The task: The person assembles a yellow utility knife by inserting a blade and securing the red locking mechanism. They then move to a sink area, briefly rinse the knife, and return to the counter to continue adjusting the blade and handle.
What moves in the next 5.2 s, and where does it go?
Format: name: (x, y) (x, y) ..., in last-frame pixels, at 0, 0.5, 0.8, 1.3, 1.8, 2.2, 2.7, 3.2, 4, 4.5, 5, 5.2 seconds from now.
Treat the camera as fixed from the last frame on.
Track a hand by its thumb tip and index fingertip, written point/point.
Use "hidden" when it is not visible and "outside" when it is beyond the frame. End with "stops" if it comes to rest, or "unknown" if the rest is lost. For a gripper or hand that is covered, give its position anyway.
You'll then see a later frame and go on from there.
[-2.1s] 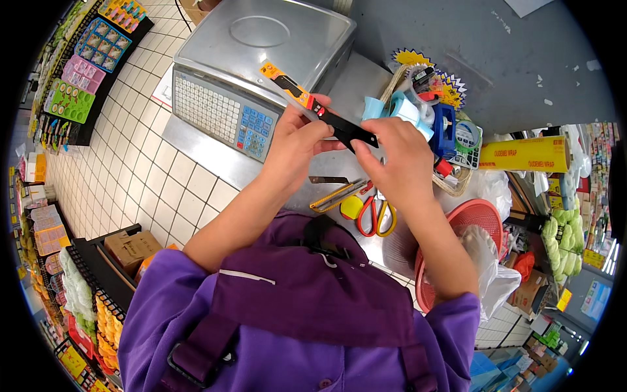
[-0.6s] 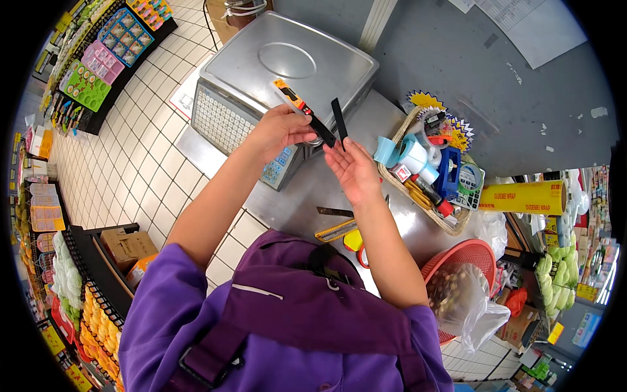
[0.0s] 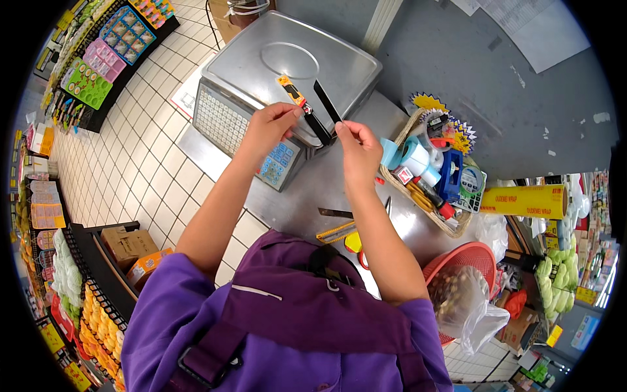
orange-labelled blade case: (305, 107) (305, 107) (305, 107) (307, 109) (311, 120) (311, 163) (311, 201) (317, 209) (351, 209) (353, 210) (351, 210) (345, 221)
black blade case cap: hidden hidden hidden hidden hidden (369, 182) (369, 182) (362, 186) (370, 199) (372, 200) (369, 200) (363, 202)
black snap-off blade: (327, 102) (314, 125) (323, 125) (332, 104) stops
left hand: (301, 110)/(301, 113) (311, 119)/(323, 121) (313, 123)/(325, 123) (287, 106)/(309, 92) (288, 124)/(306, 110) (313, 183)/(315, 152) (313, 209)/(319, 194) (320, 218)/(324, 206) (345, 208)/(351, 209) (352, 203)/(356, 212) (352, 206)/(359, 206) (349, 215)/(360, 207)
right hand: (340, 126)/(340, 126) (338, 151)/(341, 145) (342, 150)/(345, 148) (345, 116)/(346, 120) (358, 137)/(353, 137) (397, 204)/(396, 200) (389, 211)/(388, 207) (362, 187)/(368, 185) (376, 200)/(384, 178) (378, 201)/(387, 177) (372, 203)/(380, 181) (369, 205)/(372, 184)

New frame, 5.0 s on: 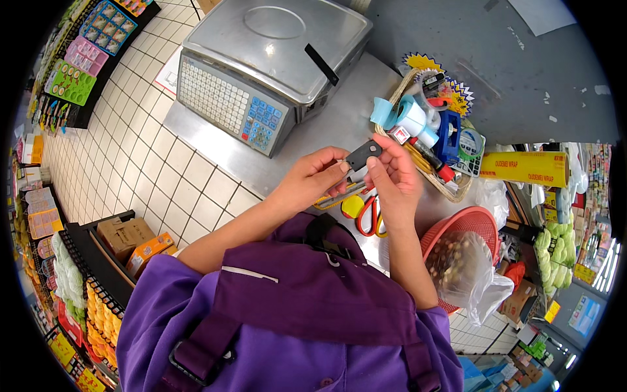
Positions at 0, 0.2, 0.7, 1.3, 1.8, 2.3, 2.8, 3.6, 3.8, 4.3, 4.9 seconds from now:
orange-labelled blade case: (346, 170) (340, 182) (321, 217) (374, 168) (441, 96) stops
black blade case cap: (364, 155) (359, 159) (334, 197) (395, 158) (450, 95) stops
black snap-off blade: (321, 64) (321, 64) (321, 64) (321, 64) (321, 64) (321, 64) (320, 63) (326, 57) (364, 84) (398, 148) (355, 187)
yellow utility knife handle: (341, 196) (341, 196) (341, 196) (341, 196) (341, 196) (341, 196) (341, 196) (339, 195) (344, 194) (359, 176) (334, 135)
left hand: (346, 166)/(354, 166) (344, 176)/(355, 168) (322, 221)/(340, 194) (354, 178)/(353, 149) (325, 169)/(328, 164) (326, 174)/(327, 170) (320, 93)/(325, 73) (327, 211)/(326, 195) (325, 207)/(327, 190) (347, 196)/(344, 181) (347, 152)/(352, 141)
right hand: (369, 162)/(375, 137) (365, 165)/(367, 142) (339, 199)/(338, 179) (385, 166)/(398, 146) (448, 98)/(459, 89) (374, 158)/(375, 151) (391, 197)/(391, 192) (333, 78)/(335, 83) (370, 108)/(367, 112) (399, 179)/(397, 178) (363, 198)/(369, 197)

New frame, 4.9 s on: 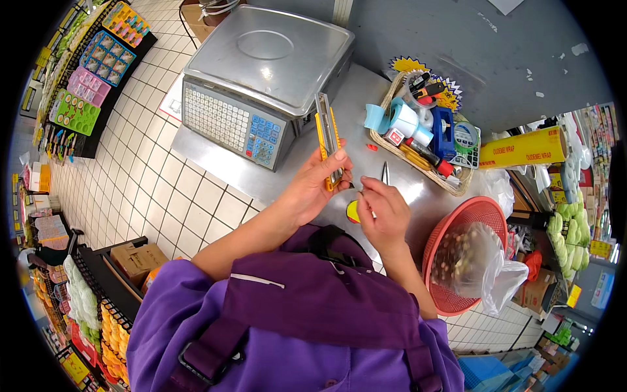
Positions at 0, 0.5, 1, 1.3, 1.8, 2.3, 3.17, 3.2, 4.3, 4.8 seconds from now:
black snap-off blade: (353, 186) (341, 172) (349, 175) (343, 176) (344, 169) (324, 190) (313, 175) stops
yellow utility knife handle: (328, 140) (323, 131) (310, 115) (309, 113) (323, 134) (311, 162) (293, 151) (292, 151) (300, 150) (296, 154)
small red end clip: (371, 147) (371, 147) (371, 147) (371, 147) (371, 147) (371, 147) (371, 147) (371, 147) (372, 162) (387, 148)
left hand: (340, 154)/(346, 145) (333, 142)/(343, 134) (300, 115)/(327, 111) (300, 113)/(327, 107) (335, 142)/(343, 133) (326, 181)/(329, 170) (307, 163)/(308, 158) (307, 162)/(308, 157) (314, 163)/(317, 158) (312, 166)/(314, 161)
right hand: (362, 196)/(367, 195) (353, 187)/(352, 190) (363, 198)/(363, 203) (360, 199)/(361, 205) (360, 182)/(361, 190) (350, 199)/(347, 204) (385, 172)/(385, 164) (388, 175)/(388, 167) (376, 169)/(367, 156) (369, 192)/(380, 190)

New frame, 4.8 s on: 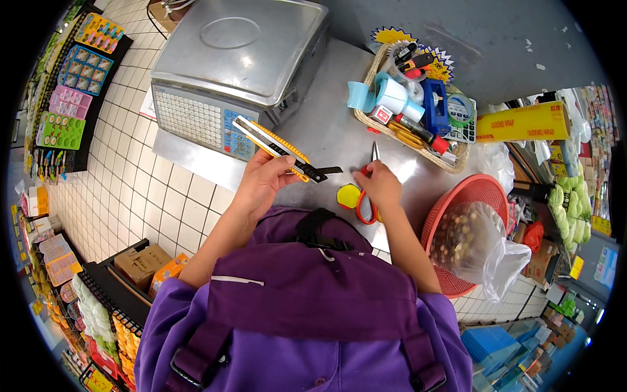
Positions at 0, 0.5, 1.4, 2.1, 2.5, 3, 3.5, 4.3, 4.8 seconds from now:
black snap-off blade: (300, 165) (307, 163) (321, 161) (315, 149) (303, 144) (302, 145) (319, 152) (307, 149) (304, 147)
yellow utility knife handle: (272, 147) (278, 143) (296, 140) (286, 132) (279, 131) (278, 133) (268, 129) (261, 122) (256, 122)
red and black knife slider: (364, 171) (364, 166) (358, 160) (354, 154) (350, 157) (343, 159) (351, 165) (341, 167) (340, 165)
left hand: (291, 158)/(293, 151) (296, 155)/(298, 149) (314, 153)/(320, 147) (312, 145)/(313, 138) (306, 142)/(304, 135) (305, 145)/(306, 137) (297, 142)/(297, 130) (302, 142)/(285, 124) (303, 143)/(282, 121)
right hand: (361, 174)/(371, 171) (367, 171)/(364, 164) (375, 166)/(365, 149) (348, 165)/(355, 137) (350, 163)/(353, 140) (343, 163)/(345, 150) (351, 161)/(350, 159) (346, 168)/(340, 150) (351, 167)/(342, 149)

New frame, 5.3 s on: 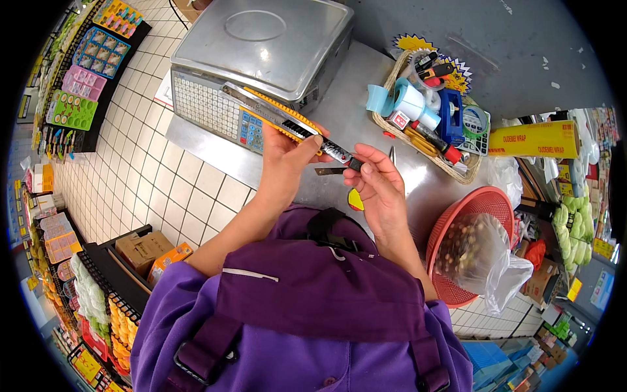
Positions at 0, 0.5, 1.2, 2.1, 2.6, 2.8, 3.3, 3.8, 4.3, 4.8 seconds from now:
black snap-off blade: (320, 142) (322, 140) (321, 142) (315, 145) (314, 148) (315, 147) (315, 141) (317, 129) (316, 127) (304, 131)
yellow utility knife handle: (275, 115) (277, 111) (279, 113) (293, 123) (295, 126) (297, 125) (305, 126) (313, 121) (315, 126) (307, 130)
red and black knife slider: (355, 164) (358, 165) (355, 167) (348, 174) (342, 179) (341, 180) (341, 179) (340, 168) stops
left hand: (318, 136)/(300, 116) (319, 134)/(304, 113) (320, 140)/(304, 110) (327, 151)/(317, 134) (325, 156)/(316, 137) (325, 155)/(319, 138) (329, 158)/(326, 130) (331, 157)/(332, 123) (338, 171)/(337, 132) (314, 145)/(333, 128)
right hand: (368, 166)/(359, 148) (371, 168)/(363, 151) (365, 172)/(356, 148) (359, 181)/(346, 159) (352, 185)/(343, 166) (351, 184)/(343, 169) (348, 186)/(345, 175) (346, 178)/(349, 161) (344, 182)/(351, 160) (340, 190)/(350, 161)

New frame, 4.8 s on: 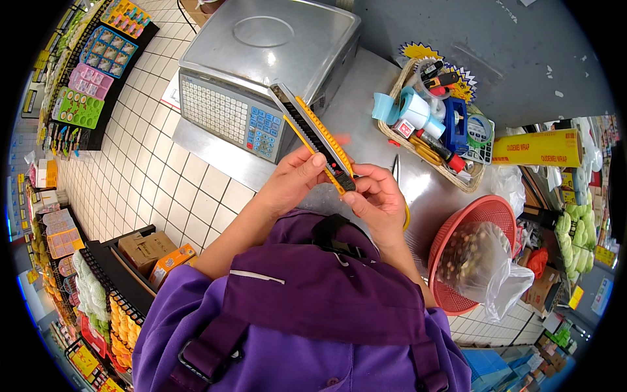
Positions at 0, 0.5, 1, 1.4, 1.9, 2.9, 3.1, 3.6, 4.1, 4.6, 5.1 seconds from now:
black snap-off blade: (311, 139) (309, 149) (308, 143) (301, 149) (297, 162) (299, 169) (299, 170) (310, 162) (303, 165) (301, 162) (298, 158)
yellow utility knife handle: (313, 138) (311, 148) (313, 151) (306, 149) (303, 163) (308, 165) (307, 165) (311, 162) (307, 163) (311, 161) (308, 157)
red and black knife slider: (343, 179) (342, 184) (339, 183) (341, 179) (342, 181) (353, 176) (352, 176) (360, 174) (354, 176) (349, 179) (349, 176)
left hand: (321, 153)/(340, 136) (322, 173)/(339, 148) (321, 171)/(339, 148) (327, 175)/(335, 143) (325, 181)/(332, 154) (333, 181)/(332, 141) (336, 180)/(337, 144) (337, 182)/(340, 145) (333, 181)/(336, 145) (327, 174)/(329, 145) (331, 175)/(333, 142)
right hand: (345, 198)/(355, 169) (342, 204)/(355, 175) (347, 204)/(355, 179) (350, 192)/(355, 170) (353, 192)/(352, 179) (356, 187)/(373, 172) (358, 187)/(372, 172) (373, 179)/(377, 173) (364, 184)/(372, 178) (361, 188)/(373, 182) (360, 187)/(371, 183)

